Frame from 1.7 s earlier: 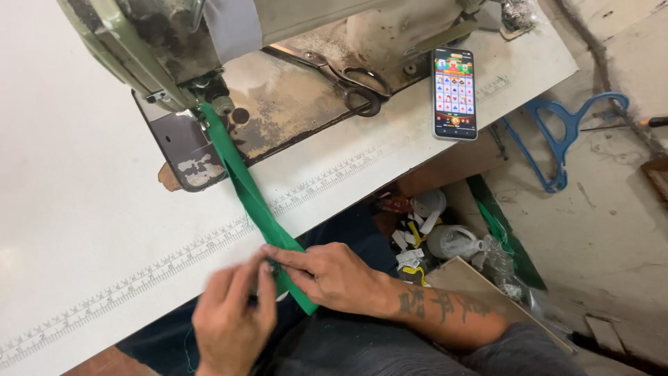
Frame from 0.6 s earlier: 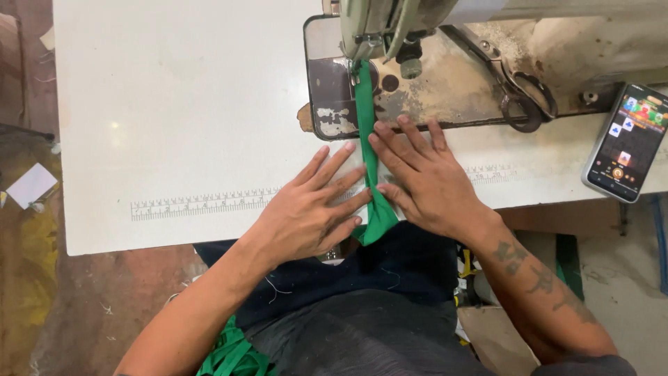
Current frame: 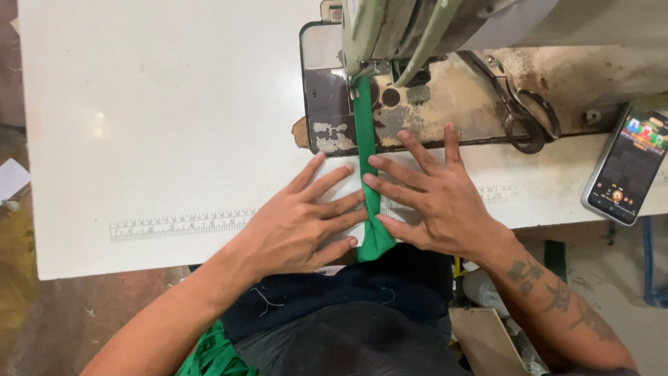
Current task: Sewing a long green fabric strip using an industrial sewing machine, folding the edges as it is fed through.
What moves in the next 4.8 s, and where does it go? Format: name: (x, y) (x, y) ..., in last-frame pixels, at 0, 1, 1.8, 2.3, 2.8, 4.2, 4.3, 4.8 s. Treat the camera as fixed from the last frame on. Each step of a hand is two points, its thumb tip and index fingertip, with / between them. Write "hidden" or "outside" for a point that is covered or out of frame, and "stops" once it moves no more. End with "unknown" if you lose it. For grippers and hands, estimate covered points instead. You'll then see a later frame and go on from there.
long green fabric strip: (368, 172) (376, 191) (364, 197) (372, 203) (368, 207) (370, 170) (373, 172) (367, 201)
left hand: (357, 244)/(371, 213) (343, 227)/(337, 196) (370, 276)/(369, 268) (358, 242)/(369, 214) (362, 254)/(373, 225) (354, 198)/(359, 177) (343, 199)/(364, 170) (347, 263)/(343, 245)
right hand: (376, 218)/(365, 177) (376, 256)/(392, 219) (369, 273)/(359, 238) (376, 271)/(363, 237) (411, 233)/(415, 209) (351, 188)/(364, 141) (351, 202)/(384, 139) (381, 273)/(376, 242)

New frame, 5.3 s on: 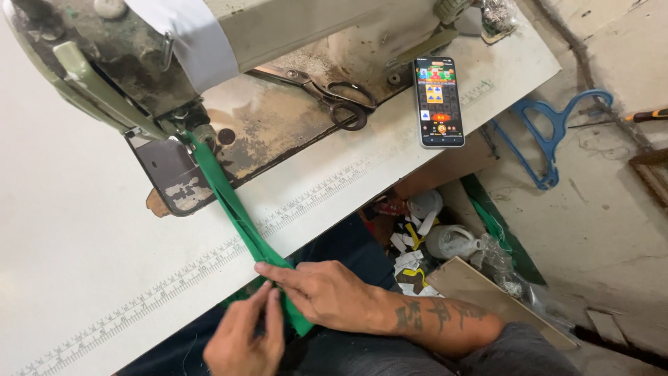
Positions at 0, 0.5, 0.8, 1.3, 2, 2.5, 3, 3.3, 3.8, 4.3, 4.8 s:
long green fabric strip: (248, 232) (251, 232) (254, 236) (254, 237) (252, 234) (244, 216) (233, 215) (233, 211) (235, 209) (243, 207) (246, 230)
left hand: (273, 290)/(269, 284) (252, 278)/(253, 245) (250, 280)/(251, 247) (252, 282)/(253, 249) (266, 272)/(256, 251) (267, 269)/(256, 255) (267, 269)/(257, 256) (266, 266)/(256, 256) (243, 239)/(235, 234) (239, 222)/(230, 220) (279, 300)/(263, 293)
right hand: (285, 292)/(259, 263) (283, 289)/(258, 264) (286, 291)/(259, 270) (289, 294)/(257, 272) (282, 306)/(268, 282) (261, 226)/(237, 195) (266, 235)/(231, 213) (268, 240)/(231, 223) (257, 215)/(220, 198) (252, 250)/(252, 216) (281, 287)/(253, 264)

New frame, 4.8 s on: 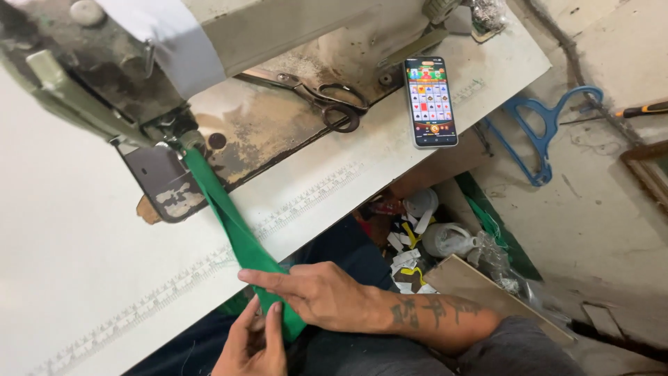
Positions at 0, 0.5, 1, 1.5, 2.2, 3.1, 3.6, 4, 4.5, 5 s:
long green fabric strip: (239, 235) (244, 232) (246, 236) (249, 240) (229, 216) (236, 232) (252, 239) (256, 232) (245, 233) (236, 219)
left hand: (275, 305)/(259, 298) (258, 289)/(253, 279) (246, 270)/(245, 246) (252, 274)/(255, 246) (254, 287)/(254, 249) (232, 238)/(222, 207) (280, 302)/(265, 285) (287, 300)/(276, 284) (256, 267)/(248, 240) (250, 276)/(250, 245)
right hand: (277, 292)/(247, 270) (287, 286)/(259, 270) (291, 288)/(258, 279) (310, 309)/(289, 298) (258, 246)/(218, 215) (252, 284)/(247, 247) (280, 290)/(257, 269) (293, 284)/(266, 263) outside/(262, 344) (252, 236)/(222, 205)

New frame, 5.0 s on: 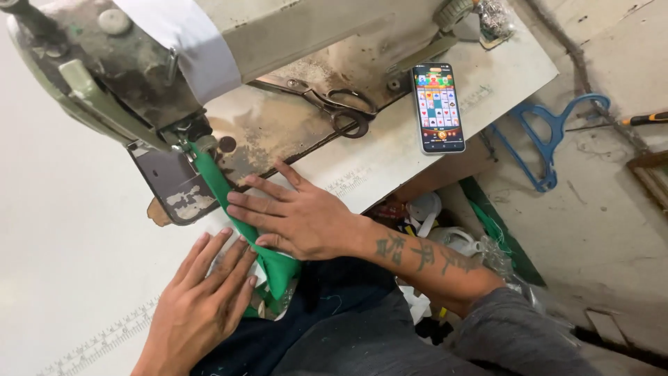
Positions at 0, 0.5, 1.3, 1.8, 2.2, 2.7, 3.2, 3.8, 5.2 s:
long green fabric strip: (242, 223) (239, 225) (237, 213) (241, 212) (247, 239) (246, 236) (260, 239) (251, 233) (237, 209)
left hand: (256, 281)/(256, 250) (254, 283)/(250, 254) (242, 266)/(247, 230) (228, 246)/(231, 211) (267, 300)/(251, 284) (280, 301)/(272, 293) (247, 265)/(242, 235) (263, 260)/(252, 236) (244, 231)/(236, 214)
right hand: (258, 241)/(229, 210) (262, 250)/(228, 217) (260, 235)/(220, 207) (238, 268)/(243, 189) (275, 293)/(261, 261) (282, 297)/(254, 270) (288, 290)/(265, 265) (257, 213)/(232, 178) (244, 212)/(220, 189)

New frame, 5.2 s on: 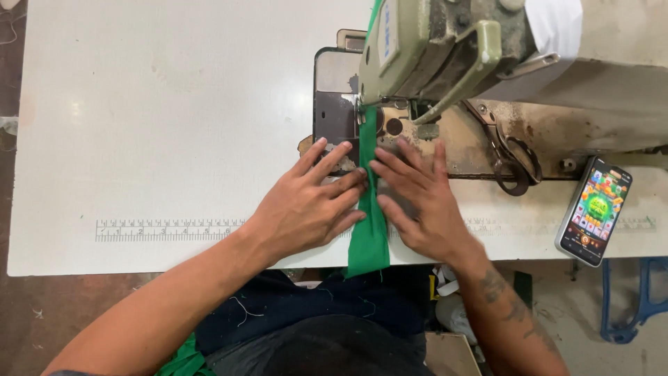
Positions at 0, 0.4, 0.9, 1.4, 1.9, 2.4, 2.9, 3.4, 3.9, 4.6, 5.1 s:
long green fabric strip: (369, 190) (376, 219) (366, 224) (363, 237) (363, 201) (364, 192) (365, 193) (372, 203) (364, 217) (366, 220) (360, 224)
left hand: (367, 215)/(361, 193) (354, 252)/(347, 223) (359, 308)/(358, 288) (353, 258)/(363, 226) (351, 256)/(365, 227) (348, 265)/(361, 235) (349, 220)/(356, 193) (364, 225)/(366, 189) (356, 304)/(355, 287) (358, 268)/(369, 236) (348, 293)/(342, 279)
right hand: (372, 197)/(368, 164) (379, 266)/(406, 230) (364, 285)/(352, 250) outside/(328, 345) (362, 217)/(358, 178) (360, 248)/(355, 206) (356, 206)/(361, 164) (357, 264)/(378, 222) (363, 296)/(352, 260) (358, 317)/(362, 292) (363, 326)/(366, 286)

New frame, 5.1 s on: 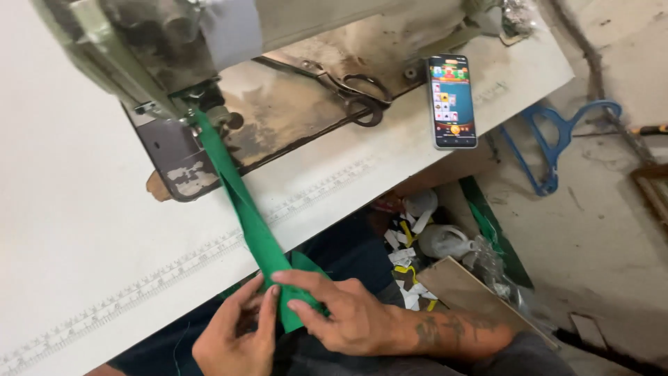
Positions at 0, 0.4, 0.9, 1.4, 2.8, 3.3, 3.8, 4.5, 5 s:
long green fabric strip: (250, 219) (252, 219) (255, 216) (243, 208) (241, 192) (241, 210) (238, 198) (238, 194) (235, 193)
left hand: (273, 286)/(262, 277) (276, 286)/(274, 286) (261, 271)/(261, 236) (261, 276)/(259, 236) (226, 210)/(231, 184) (240, 258)/(230, 252) (255, 252)/(253, 249) (254, 248)/(248, 228) (262, 241)/(253, 227)
right hand: (297, 308)/(281, 272) (297, 302)/(266, 262) (297, 309)/(278, 261) (262, 220)/(228, 186) (249, 227)/(244, 188) (259, 239)/(260, 204) (266, 250)/(245, 232) (267, 250)/(261, 229) (264, 192)/(257, 165)

